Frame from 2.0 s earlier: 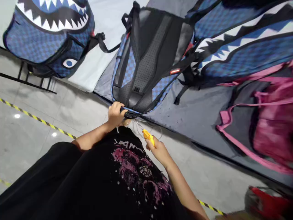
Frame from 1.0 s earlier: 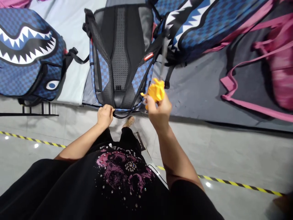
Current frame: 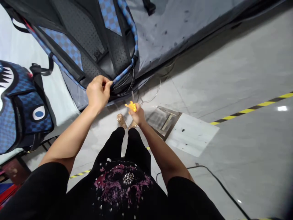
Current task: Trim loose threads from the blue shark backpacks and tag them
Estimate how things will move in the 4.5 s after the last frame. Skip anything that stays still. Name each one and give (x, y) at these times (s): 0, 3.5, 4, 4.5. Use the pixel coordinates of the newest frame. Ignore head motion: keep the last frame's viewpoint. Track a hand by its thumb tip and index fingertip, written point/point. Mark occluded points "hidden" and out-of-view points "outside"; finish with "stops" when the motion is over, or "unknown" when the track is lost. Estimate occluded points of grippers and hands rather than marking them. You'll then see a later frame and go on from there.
blue checkered shark backpack: (85, 34) (96, 34) stops
yellow air blow gun: (133, 107) (162, 121) (169, 125) (173, 131)
gray table cloth: (183, 28) (163, 68) (200, 28) (185, 33)
right hand: (130, 109)/(130, 107) (166, 117)/(162, 119) (175, 121)/(171, 123) (180, 129)/(173, 125)

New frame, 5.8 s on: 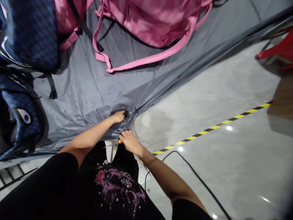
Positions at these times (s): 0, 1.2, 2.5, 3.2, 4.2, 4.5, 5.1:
blue checkered shark backpack: (16, 116) (16, 116) (16, 116) (16, 116) outside outside outside
yellow air blow gun: (120, 141) (122, 128) (22, 80) (60, 121) (61, 141) (5, 203) outside
small black thread snips: (125, 114) (61, 137) outside outside outside outside outside
gray table cloth: (110, 95) (7, 126) stops
left hand: (128, 118)/(127, 115) (61, 138)/(66, 135) outside outside outside outside outside
right hand: (124, 142)/(121, 139) (96, 138)/(105, 127) outside (11, 146)/(35, 138) (7, 172)/(29, 162) outside outside

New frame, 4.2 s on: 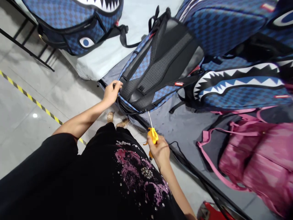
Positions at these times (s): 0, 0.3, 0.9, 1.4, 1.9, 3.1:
yellow air blow gun: (153, 136) (107, 129) (98, 168) stops
small black thread snips: (114, 86) (128, 80) (130, 108) (139, 108) (143, 108) (133, 105)
left hand: (120, 83)/(122, 86) (134, 65)/(136, 75) (118, 96)/(128, 100) (128, 102)/(133, 106) (126, 102)/(125, 101) (126, 101)/(125, 99)
right hand: (150, 137)/(151, 138) (105, 139)/(100, 133) (134, 113)/(132, 108) (139, 109)/(137, 105) (139, 110)/(141, 101) (134, 107)/(134, 104)

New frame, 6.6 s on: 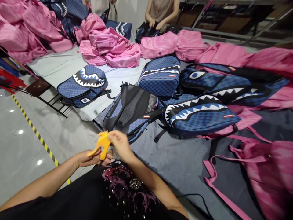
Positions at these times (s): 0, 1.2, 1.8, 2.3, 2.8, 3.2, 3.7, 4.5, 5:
yellow air blow gun: (103, 144) (146, 119) (158, 145) (136, 154) (134, 149) (135, 148) (139, 150) (119, 163) (120, 171)
left hand: (102, 145)/(109, 156) (113, 119)/(111, 118) (128, 126)/(131, 124) unknown
right hand: (107, 134)/(108, 137) (141, 121)/(143, 120) (156, 139)/(157, 139) (133, 156)/(137, 154) (130, 151)/(136, 145) (131, 150)/(137, 145) (134, 154)/(139, 149) (113, 161)/(116, 160) (113, 171)/(119, 166)

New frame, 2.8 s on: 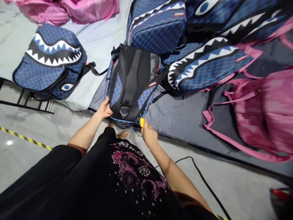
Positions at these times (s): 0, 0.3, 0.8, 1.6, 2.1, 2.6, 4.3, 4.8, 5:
blue checkered shark backpack: (131, 83) (132, 82) (134, 83) (129, 83) (135, 81) (138, 99) (123, 54) (127, 72) (131, 70)
yellow air blow gun: (142, 123) (144, 121) (149, 123) (131, 139) (138, 148) (149, 130) hidden (142, 122) (140, 117)
right hand: (143, 127)/(146, 119) (144, 126)/(148, 119) (148, 129)/(151, 123) (130, 143)/(132, 140) (135, 152)/(138, 145) (147, 132)/(145, 128) (132, 89)/(134, 90) (140, 122)/(140, 123) (137, 115)/(134, 118)

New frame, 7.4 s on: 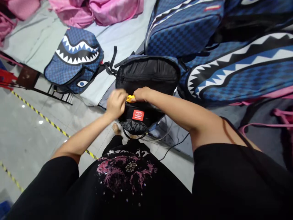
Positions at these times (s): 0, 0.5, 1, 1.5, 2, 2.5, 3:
blue checkered shark backpack: (146, 92) (146, 91) (148, 89) (148, 88) (148, 87) (150, 82) (142, 83)
yellow air blow gun: (131, 98) (133, 99) (135, 99) (142, 107) (143, 104) (148, 102) (132, 117)
left hand: (129, 102)/(132, 98) (132, 133)/(133, 125) (130, 134)/(133, 133) unknown
right hand: (130, 101)/(137, 100) (132, 103)/(141, 101) (135, 104)/(144, 102) (141, 109)/(151, 107) (142, 107)/(152, 104) (147, 108)/(157, 107) (130, 115)/(134, 121)

